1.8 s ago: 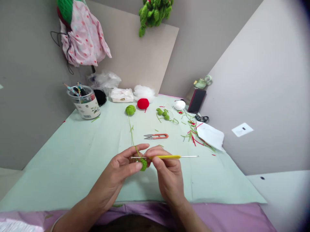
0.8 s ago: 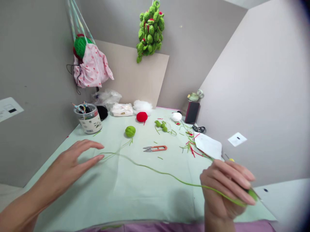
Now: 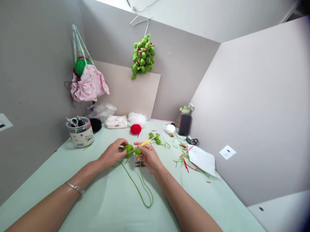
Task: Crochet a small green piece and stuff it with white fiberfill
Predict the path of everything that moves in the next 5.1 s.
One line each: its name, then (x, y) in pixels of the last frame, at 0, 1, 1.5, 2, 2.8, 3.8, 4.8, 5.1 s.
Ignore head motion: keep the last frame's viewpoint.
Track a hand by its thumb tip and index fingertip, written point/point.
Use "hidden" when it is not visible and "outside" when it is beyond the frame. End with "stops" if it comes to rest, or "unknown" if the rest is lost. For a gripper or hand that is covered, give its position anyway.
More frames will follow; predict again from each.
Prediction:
yellow-handled crochet hook: (145, 143) (140, 147) (139, 147) (138, 147) (154, 144) (160, 175) (162, 176) (158, 216)
small green crocheted piece: (138, 152) (135, 157) (134, 158) (132, 160) (149, 154) (139, 178) (130, 183) (130, 183)
light green yarn ball: (128, 150) (127, 152) (125, 152) (119, 147) (105, 132) stops
left hand: (130, 148)/(130, 143) (131, 150)/(131, 146) (127, 148)/(127, 143) (121, 141)/(122, 146) (113, 145)/(123, 135) (136, 174)/(138, 156) (134, 181)/(135, 159) (134, 182)/(134, 164)
right hand: (136, 145)/(135, 146) (132, 150)/(131, 148) (130, 151)/(129, 147) (128, 153)/(127, 148) (146, 145)/(143, 140) (151, 172)/(147, 171) (153, 175)/(146, 179) (143, 193)/(131, 186)

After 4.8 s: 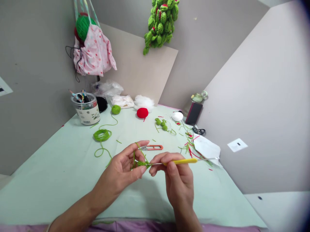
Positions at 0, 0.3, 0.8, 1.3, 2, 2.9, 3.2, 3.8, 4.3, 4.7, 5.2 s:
yellow-handled crochet hook: (181, 162) (176, 200) (187, 176) (159, 198) (174, 171) (174, 160) (175, 157) (157, 203) (173, 176) (178, 166) (176, 158)
small green crocheted piece: (143, 165) (142, 165) (144, 166) (142, 167) (146, 166) (147, 171) (143, 170) (146, 167) (143, 164) (143, 168) (143, 170)
left hand: (148, 163)/(147, 142) (147, 164)/(146, 147) (146, 162)/(148, 144) (148, 161)/(148, 144) (148, 161)/(148, 143) (147, 166)/(151, 148) (147, 168)/(149, 148) (146, 163)/(148, 147) (149, 163)/(148, 147) (145, 162)/(148, 149) (145, 166)/(148, 150)
right hand: (170, 160)/(162, 163) (156, 175)/(147, 168) (171, 170)/(164, 169) (150, 171)/(144, 165) (158, 165)/(152, 163) (165, 159)/(158, 163) (168, 157)/(160, 164) (149, 177)/(142, 175) (153, 169)/(148, 165) (165, 164)/(157, 163) (167, 158)/(158, 162)

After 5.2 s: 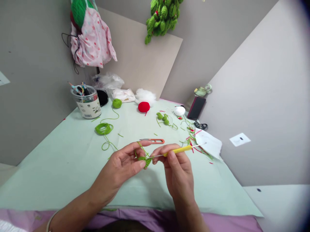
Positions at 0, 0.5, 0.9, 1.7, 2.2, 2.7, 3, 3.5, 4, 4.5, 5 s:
yellow-handled crochet hook: (179, 150) (163, 193) (176, 162) (176, 151) (161, 192) (173, 159) (179, 170) (171, 171) (172, 158) (172, 155) (170, 161)
small green crocheted piece: (146, 162) (146, 158) (145, 158) (146, 162) (141, 158) (142, 160) (140, 160) (143, 159) (145, 163) (144, 164) (145, 168)
left hand: (147, 158)/(150, 143) (148, 157)/(149, 138) (152, 156)/(153, 141) (146, 156)/(151, 144) (146, 157)/(147, 141) (146, 157)/(151, 143) (143, 159)/(146, 141) (147, 155)/(148, 141) (147, 160)/(150, 145) (146, 162)/(149, 144) (148, 164)/(147, 136)
right hand: (169, 150)/(161, 155) (155, 167)/(146, 162) (160, 159)/(154, 156) (167, 150)/(160, 153) (151, 166)/(139, 162) (162, 155)/(154, 154) (163, 161)/(155, 161) (152, 162)/(145, 158) (160, 156)/(154, 155) (160, 155)/(153, 156) (156, 158)/(150, 158)

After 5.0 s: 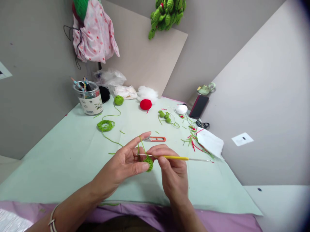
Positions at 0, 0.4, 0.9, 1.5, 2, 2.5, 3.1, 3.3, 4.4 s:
yellow-handled crochet hook: (174, 158) (179, 150) (179, 185) (176, 157) (181, 156) (185, 172) (186, 173) (181, 163) (175, 194)
small green crocheted piece: (149, 164) (145, 160) (142, 157) (144, 158) (142, 155) (143, 154) (143, 155) (146, 158) (142, 157)
left hand: (151, 161)/(150, 133) (148, 155)/(148, 137) (146, 156)/(145, 138) (149, 155)/(152, 139) (148, 153)/(147, 138) (149, 152)/(147, 139) (149, 152)/(147, 139) (151, 156)/(144, 129) (147, 156)/(140, 132)
right hand: (160, 155)/(153, 155) (171, 149)/(163, 153) (156, 166)/(149, 160) (164, 155)/(156, 152) (168, 153)/(161, 153) (167, 162)/(159, 159) (167, 161)/(158, 158) (165, 157)/(158, 157) (157, 169)/(147, 163)

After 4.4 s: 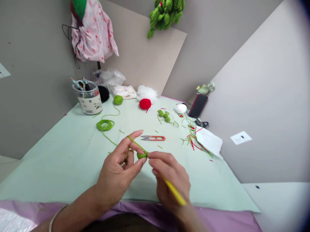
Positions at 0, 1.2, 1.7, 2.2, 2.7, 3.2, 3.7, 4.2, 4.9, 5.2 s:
yellow-handled crochet hook: (174, 191) (175, 159) (181, 159) (175, 159) (180, 150) (155, 189) (177, 158) (182, 155) (179, 150) (176, 186)
small green crocheted piece: (142, 156) (149, 158) (147, 159) (148, 160) (144, 159) (145, 157) (146, 159) (141, 155) (144, 159) (141, 155)
left hand: (147, 154)/(140, 131) (151, 155)/(152, 140) (150, 154)/(148, 134) (153, 158)/(152, 137) (147, 156)/(148, 138) (148, 154)/(146, 134) (150, 156)/(153, 141) (144, 149)/(148, 137) (146, 155)/(149, 141) (147, 155)/(145, 136)
right hand: (156, 167)/(146, 162) (163, 154)/(157, 153) (166, 155)/(159, 154) (163, 154)/(156, 155) (171, 150)/(162, 154) (151, 165)/(145, 161) (162, 153)/(156, 150) (169, 153)/(162, 152) (170, 149)/(161, 152) (155, 165)/(146, 160)

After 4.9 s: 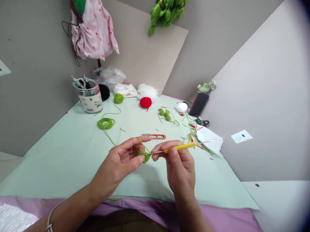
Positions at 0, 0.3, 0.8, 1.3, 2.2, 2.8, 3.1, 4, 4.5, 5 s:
yellow-handled crochet hook: (181, 148) (177, 183) (178, 155) (184, 156) (184, 153) (177, 152) (179, 150) (171, 178) (176, 153) (176, 148)
small green crocheted piece: (145, 157) (143, 153) (145, 156) (140, 151) (143, 156) (142, 157) (142, 158) (145, 158) (147, 157) (143, 160)
left hand: (148, 153)/(151, 139) (148, 153)/(146, 134) (148, 150)/(151, 138) (145, 146)/(149, 138) (147, 156)/(149, 140) (147, 153)/(151, 138) (146, 154)/(152, 139) (146, 149)/(150, 138) (150, 153)/(150, 135) (147, 154)/(153, 138)
right hand: (172, 147)/(162, 150) (156, 163)/(148, 157) (167, 151)/(159, 151) (167, 153)/(160, 150) (169, 153)/(159, 154) (171, 152)/(163, 153) (171, 148)/(163, 152) (156, 159)/(150, 154) (162, 151)/(156, 150) (170, 148)/(162, 151)

